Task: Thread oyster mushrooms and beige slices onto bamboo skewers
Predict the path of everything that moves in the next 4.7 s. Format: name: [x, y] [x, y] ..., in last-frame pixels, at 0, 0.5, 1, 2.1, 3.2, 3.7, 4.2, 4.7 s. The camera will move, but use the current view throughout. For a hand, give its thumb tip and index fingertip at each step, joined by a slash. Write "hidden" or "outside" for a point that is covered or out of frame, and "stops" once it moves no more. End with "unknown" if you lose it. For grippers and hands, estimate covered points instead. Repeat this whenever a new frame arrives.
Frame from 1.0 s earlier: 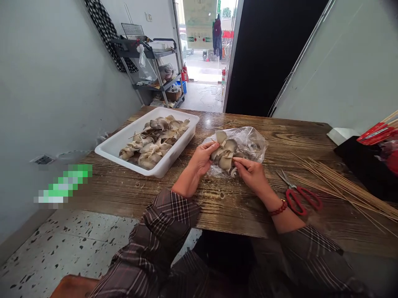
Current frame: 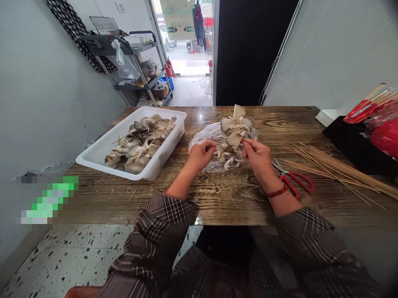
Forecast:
bamboo skewer loaded with oyster mushrooms: [236, 129] [232, 131] [229, 134] [216, 147] stops
small oyster mushroom piece: hidden [218, 150] [207, 144] [192, 136] [197, 137] [198, 137] stops
left hand: [216, 150]/[218, 149] [219, 154]/[221, 153] [207, 143]/[202, 143] [193, 133]/[193, 135] [198, 135]/[196, 136] [197, 134]/[195, 137] [200, 135]/[196, 138] [201, 137]/[198, 139]
right hand: [244, 143]/[238, 141] [241, 144]/[236, 143] [239, 147]/[235, 144] [229, 156]/[225, 155] [228, 158]/[224, 156] stops

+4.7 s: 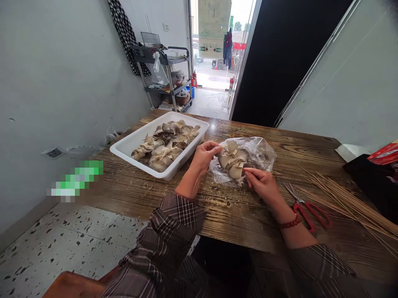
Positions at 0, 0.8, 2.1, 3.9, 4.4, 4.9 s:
bamboo skewer loaded with oyster mushrooms: [233, 161] [232, 162] [236, 166] [151, 151] [144, 156] [152, 143]
left hand: [224, 148]/[221, 150] [228, 149]/[224, 154] [228, 153]/[224, 158] unknown
right hand: [245, 173]/[239, 171] [242, 174]/[237, 173] [246, 177]/[243, 174] [153, 138]/[157, 143] [145, 152]/[140, 154] [182, 139]/[175, 138]

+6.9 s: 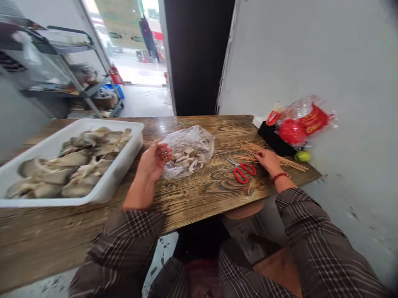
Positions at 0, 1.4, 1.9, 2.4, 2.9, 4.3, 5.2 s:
thin bamboo skewer: hidden [250, 155] [215, 159] [219, 167] [212, 163] [200, 172] [203, 169]
beige oyster mushroom slice: hidden hidden hidden [192, 166] [191, 164] [179, 156] [185, 155]
left hand: [154, 143]/[165, 146] [158, 142]/[165, 148] [191, 167]/[190, 169] [194, 170]/[194, 174] [190, 168]/[189, 171] [176, 151]/[173, 150] [185, 155]/[181, 156]
right hand: [255, 156]/[254, 157] [241, 151]/[241, 152] [202, 151]/[200, 153] [208, 166]/[214, 170] [202, 162]/[199, 162] [192, 166]/[182, 163] [194, 164]/[187, 163]

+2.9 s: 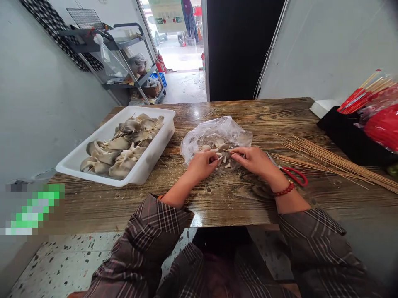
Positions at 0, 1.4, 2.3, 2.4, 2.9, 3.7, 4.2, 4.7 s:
thin bamboo skewer: [245, 159] [228, 171] [233, 167] [233, 168] [235, 168] [231, 165] [242, 159] [234, 163]
beige oyster mushroom slice: [220, 157] [207, 148] [212, 148] [212, 149] [217, 152] [216, 148] [221, 142] [214, 150]
pale oyster mushroom cap: hidden hidden hidden hidden hidden hidden [213, 151] [203, 143]
left hand: [218, 162]/[217, 164] [204, 142]/[201, 140] [212, 149]/[209, 148] [213, 150]/[209, 150] [219, 155]/[216, 156] [215, 150]/[213, 151] [219, 156]/[220, 153] [205, 143]/[201, 143]
right hand: [232, 156]/[229, 156] [219, 162]/[208, 157] [223, 159]/[214, 157] [222, 159]/[216, 160] [221, 158]/[219, 161] [222, 157]/[216, 155] [233, 145]/[229, 143] [226, 155]/[219, 153]

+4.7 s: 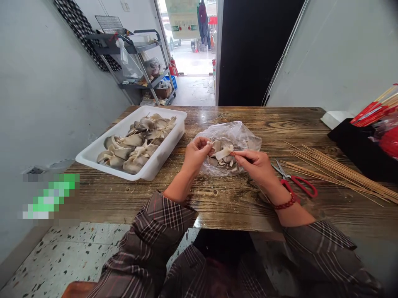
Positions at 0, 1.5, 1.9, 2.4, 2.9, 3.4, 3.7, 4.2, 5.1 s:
thin bamboo skewer: [243, 166] [236, 167] [235, 166] [236, 166] [236, 166] [249, 159] [246, 160] [247, 158] [232, 166]
beige oyster mushroom slice: [224, 152] [221, 158] [222, 158] [224, 155] [226, 155] [233, 146] [231, 148] [232, 147] [219, 163]
pale oyster mushroom cap: [213, 145] [218, 142] [225, 145] [226, 145] [228, 147] [246, 136] [243, 138] [244, 137] [227, 150]
small oyster mushroom cap: hidden hidden hidden hidden hidden hidden [208, 151] [206, 147] [209, 141]
left hand: [215, 145]/[211, 144] [218, 147]/[214, 146] [223, 151]/[219, 150] [224, 150]/[224, 152] [225, 152]/[224, 154] [214, 150]/[216, 148] [209, 150]/[211, 148] [210, 149]/[209, 150] [213, 143]/[211, 144]
right hand: [235, 157]/[229, 155] [230, 162]/[224, 161] [230, 161]/[224, 161] [229, 161]/[224, 161] [230, 160]/[226, 162] [244, 150]/[241, 148] [241, 152]/[237, 150] [242, 151]/[238, 150] [229, 164]/[224, 165]

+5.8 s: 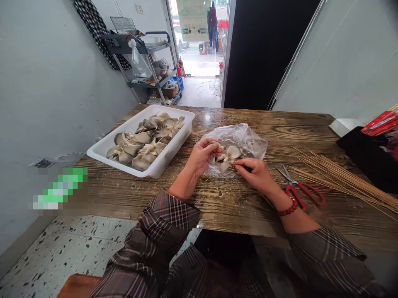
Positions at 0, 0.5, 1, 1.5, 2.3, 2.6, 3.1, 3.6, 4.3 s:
thin bamboo skewer: [238, 169] [240, 167] [239, 167] [239, 166] [235, 164] [236, 165] [238, 161] [249, 154] [246, 156]
small oyster mushroom cap: [221, 148] [224, 149] [223, 147] [227, 147] [229, 146] [229, 146] [234, 147] [249, 139] [243, 142]
small oyster mushroom piece: hidden hidden hidden hidden hidden hidden hidden [223, 155] [217, 145]
left hand: [219, 146]/[218, 143] [224, 147]/[220, 146] [224, 146]/[219, 146] [227, 149]/[219, 143] [226, 144]/[223, 148] [227, 146]/[223, 150] [229, 147]/[227, 150] [222, 157]/[223, 156] [220, 145]/[216, 144]
right hand: [235, 167]/[230, 167] [237, 164]/[232, 165] [237, 165]/[233, 165] [237, 163]/[232, 164] [236, 164]/[230, 163] [237, 164]/[230, 163] [239, 162]/[232, 159] [250, 155]/[244, 151] [246, 158]/[240, 154]

